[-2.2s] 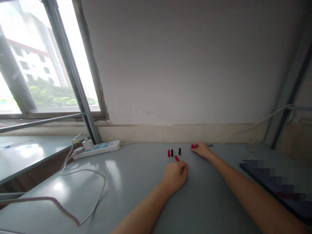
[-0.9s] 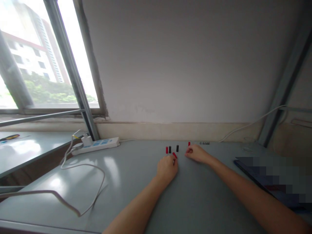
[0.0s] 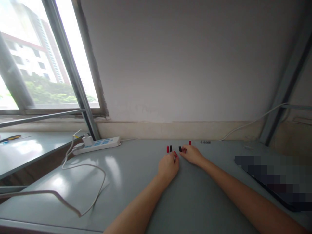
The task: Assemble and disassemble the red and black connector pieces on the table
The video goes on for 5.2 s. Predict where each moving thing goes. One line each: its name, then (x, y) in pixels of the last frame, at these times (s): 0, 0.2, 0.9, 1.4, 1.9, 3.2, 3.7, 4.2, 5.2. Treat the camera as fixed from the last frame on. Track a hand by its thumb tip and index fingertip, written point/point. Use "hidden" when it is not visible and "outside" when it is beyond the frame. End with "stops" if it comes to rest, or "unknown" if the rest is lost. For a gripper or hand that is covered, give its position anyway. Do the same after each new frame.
black connector piece: (180, 149) (182, 155) (184, 153) (182, 152) (180, 155) (191, 152) (192, 145) stops
left hand: (177, 157)/(176, 156) (179, 155)/(178, 153) (182, 150)/(181, 155) (180, 148)/(179, 155) (176, 150)/(176, 155) (185, 163)/(185, 164) (187, 167)/(187, 170) (187, 167)/(188, 170) (181, 163)/(180, 158)
right hand: (180, 152)/(181, 154) (184, 156)/(184, 157) (187, 153)/(187, 154) (186, 153)/(187, 155) (190, 159)/(190, 159) (189, 156)/(192, 158) (191, 148)/(192, 150) (191, 148)/(191, 150) (193, 149)/(194, 150)

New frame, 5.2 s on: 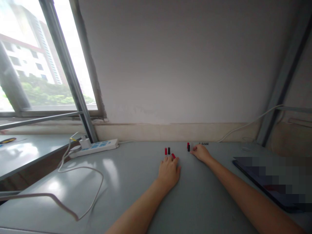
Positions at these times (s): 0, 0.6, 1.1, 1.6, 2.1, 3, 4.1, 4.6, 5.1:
red connector piece: (174, 156) (175, 155) (178, 159) (180, 155) (179, 155) (179, 156) (186, 154) (188, 149) (188, 150)
left hand: (179, 165)/(179, 160) (179, 162)/(178, 161) (175, 157)/(177, 156) (176, 155)/(176, 153) (175, 154)/(176, 153) (182, 155)/(180, 155) (188, 157)/(187, 157) (188, 152)/(189, 152) (188, 152)/(187, 152)
right hand: (191, 151)/(192, 152) (192, 158)/(193, 162) (187, 154)/(187, 156) (185, 153)/(186, 159) (184, 155)/(184, 154) (184, 158)/(182, 158) (194, 153)/(194, 155) (191, 152)/(191, 154) (191, 152)/(192, 154)

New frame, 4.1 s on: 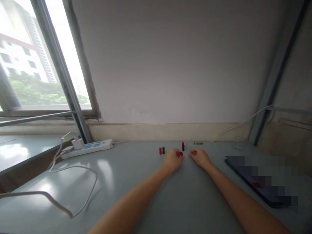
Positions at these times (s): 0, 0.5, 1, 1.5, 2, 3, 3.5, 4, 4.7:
black connector piece: (163, 150) (163, 150) (163, 150) (163, 150) (167, 152) (175, 154) stops
left hand: (183, 157)/(183, 157) (183, 152)/(184, 152) (184, 152)/(182, 152) (173, 161)/(171, 148) (166, 156)/(164, 145) (171, 154)/(173, 150) (171, 153)/(173, 151) (171, 151)/(173, 155) (177, 155)/(176, 155)
right hand: (189, 153)/(189, 155) (186, 152)/(187, 154) (186, 152)/(187, 154) (189, 155)/(189, 157) (186, 157)/(187, 161) (181, 152)/(183, 158) (180, 156)/(180, 155) (181, 157)/(181, 157) (185, 159)/(183, 157)

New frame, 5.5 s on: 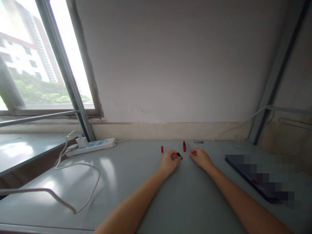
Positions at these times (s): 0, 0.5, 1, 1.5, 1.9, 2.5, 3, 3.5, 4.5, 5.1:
black connector piece: (179, 156) (184, 151) stops
red connector piece: (162, 150) (162, 150) (162, 150) (162, 150) (165, 152) (168, 155) (176, 156) (174, 155) (171, 152) (182, 153)
left hand: (180, 157)/(180, 156) (184, 153)/(183, 153) (184, 154)/(183, 153) (182, 154)/(181, 151) (164, 145)/(166, 138) (167, 150)/(169, 157) (174, 152)/(177, 154) (172, 151)/(174, 154) (174, 151)/(172, 154) (184, 155)/(183, 156)
right hand: (190, 154)/(190, 154) (190, 153)/(189, 155) (190, 154)/(190, 154) (190, 154)/(191, 155) (188, 156)/(189, 160) (182, 157)/(184, 161) (179, 154)/(182, 161) (179, 156)/(179, 156) (191, 159)/(189, 158) (191, 157)/(192, 157)

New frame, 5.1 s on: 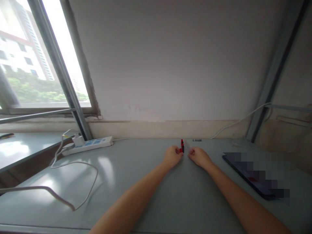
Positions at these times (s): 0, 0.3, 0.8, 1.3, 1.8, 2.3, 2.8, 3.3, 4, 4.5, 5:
red connector piece: (180, 151) (183, 152) (183, 153) (174, 152) (177, 151) (177, 151) (177, 152) (177, 152) (171, 150) (155, 149) (156, 148)
left hand: (182, 153)/(181, 154) (183, 155)/(183, 156) (182, 153)/(185, 152) (172, 152)/(173, 151) (174, 151)/(175, 151) (175, 151)/(175, 150) (176, 151)/(175, 152) (175, 151)/(175, 151) (177, 152)/(175, 155) (157, 150)/(158, 151) (158, 151)/(155, 148)
right hand: (189, 155)/(190, 155) (189, 155)/(190, 155) (189, 155)/(190, 155) (189, 154)/(189, 156) (187, 156)/(187, 156) (187, 156)/(187, 156) (187, 156)/(186, 156) (181, 156)/(180, 154) (179, 158)/(175, 154) (188, 154)/(184, 155) (191, 154)/(191, 155)

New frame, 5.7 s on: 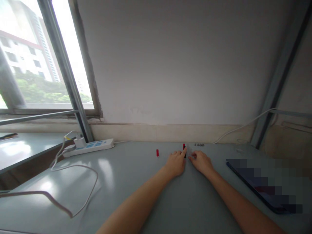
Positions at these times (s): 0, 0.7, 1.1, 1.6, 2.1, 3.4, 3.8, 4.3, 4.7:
black connector piece: (185, 155) (180, 151) (175, 154) (176, 155) (178, 156) (175, 154) (177, 157) (177, 156) (180, 156)
left hand: (184, 160)/(186, 149) (181, 153)/(181, 152) (172, 155)/(172, 154) (173, 155)/(173, 155) (175, 156)/(174, 157) (173, 155)/(171, 154) (174, 158)/(174, 156) (173, 158)/(173, 154) (159, 160)/(157, 161)
right hand: (190, 156)/(191, 156) (190, 156)/(190, 156) (185, 158)/(184, 158) (186, 159)/(185, 158) (187, 158)/(185, 157) (187, 156)/(185, 156) (183, 158)/(181, 157) (183, 160)/(181, 159) (183, 161)/(183, 161)

